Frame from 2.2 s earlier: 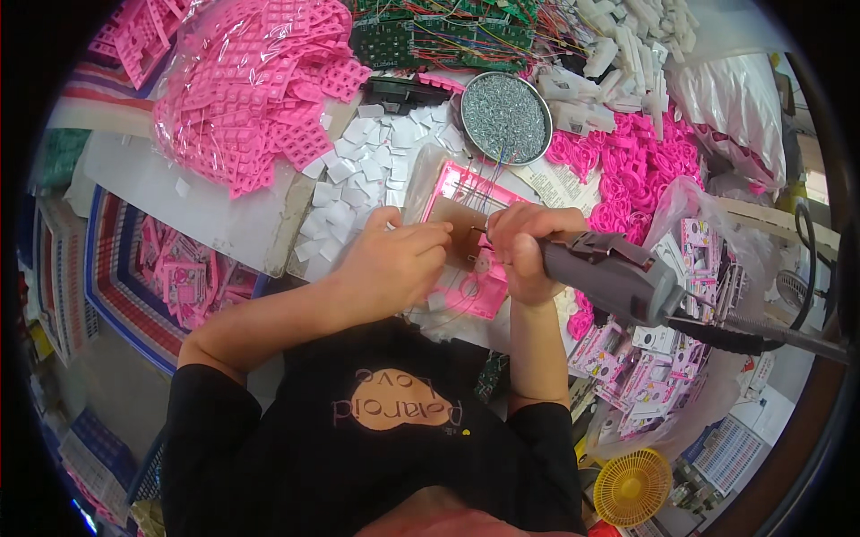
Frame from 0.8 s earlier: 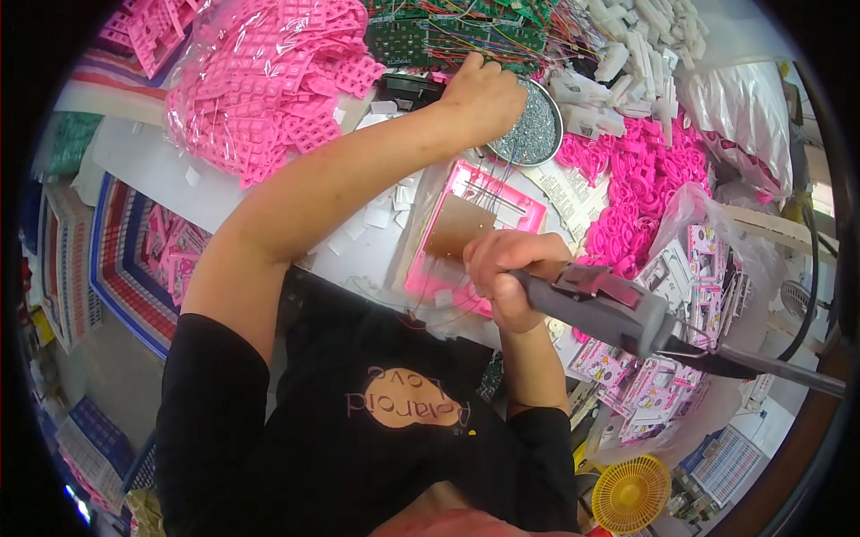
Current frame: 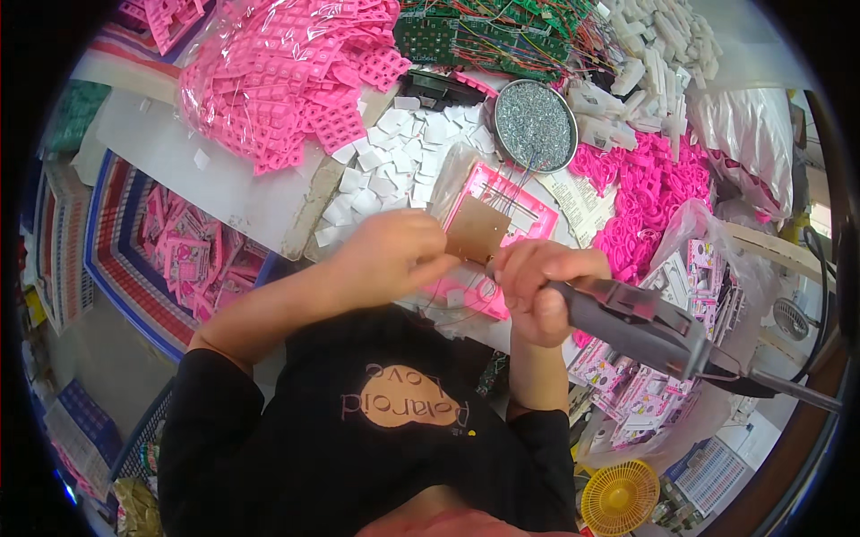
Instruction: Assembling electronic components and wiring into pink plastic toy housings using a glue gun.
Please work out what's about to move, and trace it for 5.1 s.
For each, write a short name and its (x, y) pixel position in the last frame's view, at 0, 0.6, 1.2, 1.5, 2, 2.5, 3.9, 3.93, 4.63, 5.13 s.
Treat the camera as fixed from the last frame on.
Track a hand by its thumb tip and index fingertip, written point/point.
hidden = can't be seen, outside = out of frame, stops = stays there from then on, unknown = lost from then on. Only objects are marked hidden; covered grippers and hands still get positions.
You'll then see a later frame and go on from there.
gray electric screwdriver: (626, 324) (634, 341) (597, 318) (599, 317) (625, 318) (595, 244) (756, 231) stops
left hand: (445, 264)/(431, 257) (457, 285)/(452, 276) (437, 260)/(427, 250) (444, 262)/(452, 253) (455, 267)/(449, 247) (410, 303)/(400, 297) (452, 262)/(450, 253) stops
right hand: (535, 304)/(551, 267) (562, 343)/(570, 296) (495, 285)/(517, 269) (498, 292)/(519, 270) (529, 288)/(549, 251) (480, 208)/(504, 195) (473, 261)/(475, 243) stops

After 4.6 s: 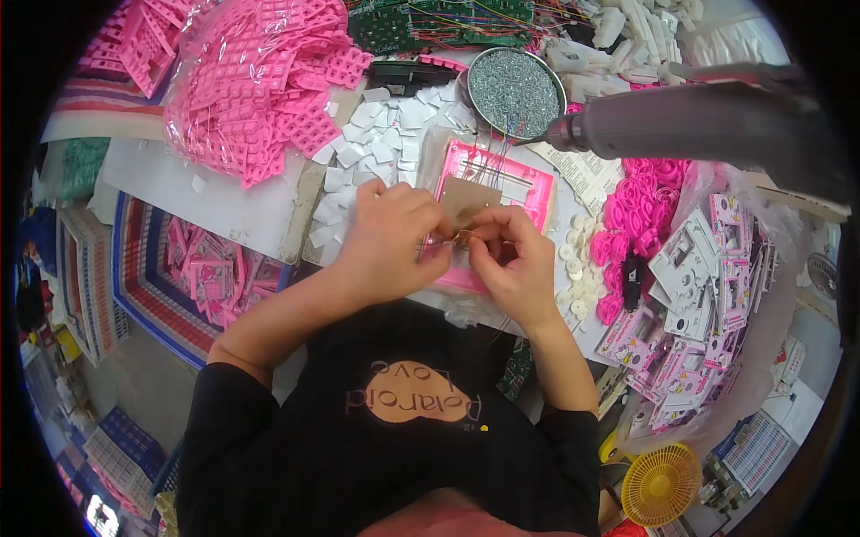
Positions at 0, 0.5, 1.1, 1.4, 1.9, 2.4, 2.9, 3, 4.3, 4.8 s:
copper contact plate with red wire: (458, 235) (462, 236) (462, 239) (458, 237) (452, 241) (452, 253) (443, 256) (443, 257) (441, 249) (441, 249)
small spring contact with black wire: hidden hidden hidden hidden hidden hidden hidden hidden (500, 249) (505, 287)
left hand: (438, 243)/(440, 234) (445, 243)/(446, 238) (438, 248)/(444, 241) (445, 255)/(445, 249) (440, 251)/(442, 241) (448, 252)/(454, 239) (434, 184)/(422, 145) (421, 196)/(413, 153) (445, 261)/(475, 222) (435, 278)/(455, 260)
right hand: (474, 240)/(479, 220) (471, 245)/(475, 224) (473, 244)/(479, 226) (472, 250)/(474, 237) (463, 262)/(470, 251) (458, 271)/(464, 258) (466, 283)/(454, 262) (464, 285)/(455, 261) (503, 266)/(506, 244) (508, 291)/(519, 288)

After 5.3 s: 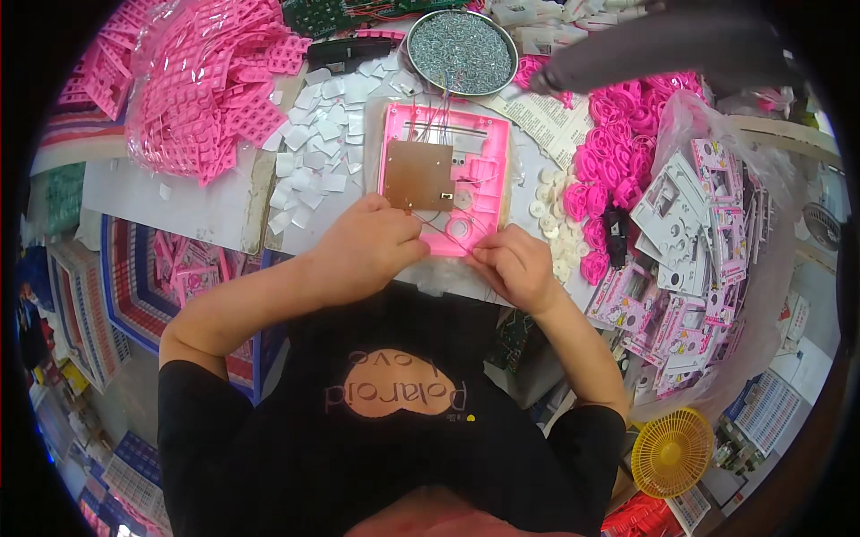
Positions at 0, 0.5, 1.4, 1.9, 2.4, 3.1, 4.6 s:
left hand: (404, 260)/(420, 251) (403, 259)/(415, 252) (453, 128)/(458, 119) (443, 145)/(452, 132) (443, 139)/(447, 130) (444, 131)/(446, 127) (443, 159)/(443, 154)
right hand: (469, 259)/(485, 255) (490, 227)/(486, 209) (462, 178)/(446, 154) (477, 139)/(482, 130) (474, 127)/(480, 119) (475, 157)/(481, 151) (464, 195)/(472, 190)

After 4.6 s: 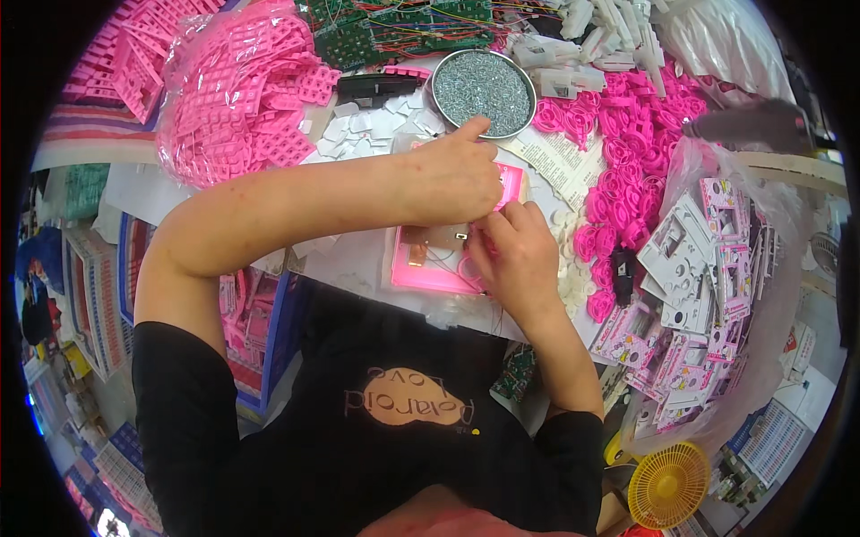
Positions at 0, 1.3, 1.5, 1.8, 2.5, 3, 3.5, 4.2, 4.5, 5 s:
left hand: (462, 198)/(462, 193) (466, 206)/(461, 201) (473, 189)/(466, 181) (472, 192)/(464, 183) (471, 197)/(475, 190) (475, 174)/(479, 167) (467, 171)/(467, 162) (449, 131)/(439, 119) (455, 174)/(454, 160) (454, 191)/(453, 183)
right hand: (480, 235)/(487, 231) (481, 237)/(484, 227) (486, 231)/(488, 218) (484, 209)/(489, 197) (492, 230)/(483, 217) (482, 229)/(478, 204) (484, 224)/(479, 199) (483, 232)/(480, 215) (494, 223)/(491, 204) (481, 210)/(488, 197)

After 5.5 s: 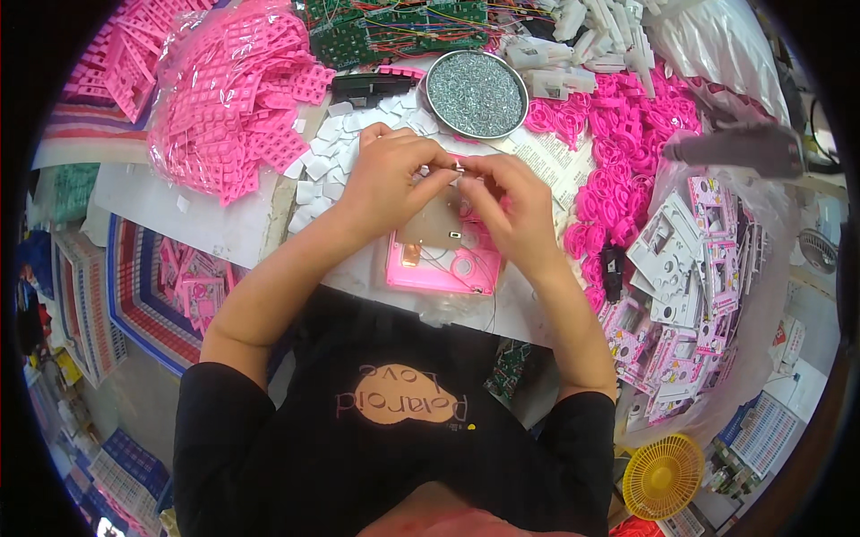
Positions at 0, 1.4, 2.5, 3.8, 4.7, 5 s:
gray electric screwdriver: (739, 148) (739, 148) (739, 148) (739, 148) (669, 38) (667, 78)
oblong white plastic part: hidden (492, 212) (428, 215) (415, 214) (418, 204) (418, 204)
left hand: (447, 178)/(444, 167) (433, 196)/(431, 190) (422, 194)/(425, 186) (414, 208)/(409, 202) (470, 106)/(462, 103) (472, 143)/(462, 136)
right hand: (465, 186)/(466, 167) (483, 197)/(505, 171) (462, 235)/(461, 178) (453, 236)/(438, 207) (666, 58)/(681, 32) (619, 64)/outside

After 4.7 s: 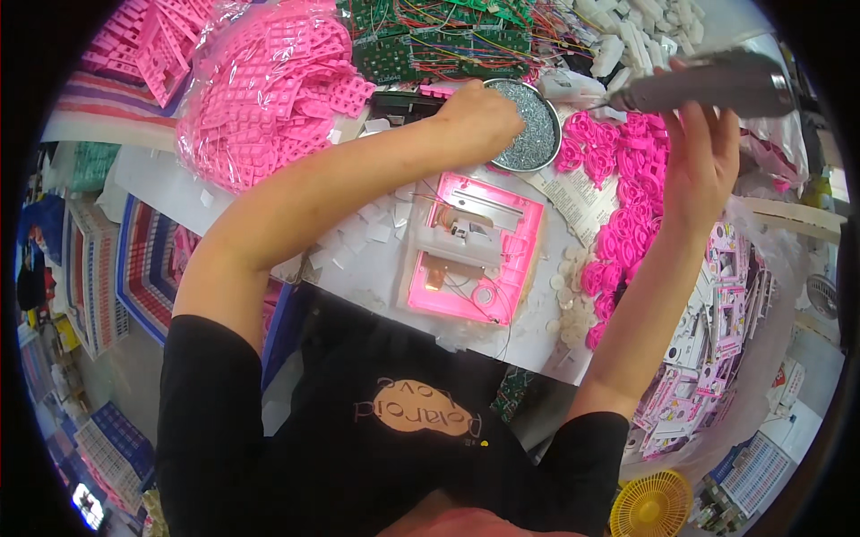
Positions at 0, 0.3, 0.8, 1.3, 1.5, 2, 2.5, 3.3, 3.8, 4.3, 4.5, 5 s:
gray electric screwdriver: (705, 87) (702, 131) (652, 341) (623, 308) (618, 308) (618, 310) (628, 256) (761, 147) (761, 147) (709, 226) (669, 168) (675, 320)
oblong white plastic part: (460, 242) (460, 242) (460, 242) (443, 243) (440, 240) (435, 243) (451, 249) (487, 210) (488, 204) stops
left hand: (505, 135)/(497, 131) (506, 175)/(497, 168) (461, 267)/(468, 260) (441, 267)/(446, 226) (443, 268)/(449, 226) (445, 267)/(450, 226) (449, 263)/(453, 227) (455, 257)/(468, 201) (495, 148)/(493, 138) (517, 133)/(503, 129) (508, 126)/(503, 124) (497, 259)/(499, 251)
right hand: (703, 113)/(719, 85) (664, 125)/(673, 50) (579, 367)/(593, 289) (512, 291)/(533, 237) (499, 285)/(523, 239) (486, 277)/(510, 244) (496, 297)/(537, 151) (512, 219)/(525, 193) (511, 223)/(512, 193) (642, 269)/(637, 90) (596, 172)/(610, 89) (612, 305)/(636, 254)

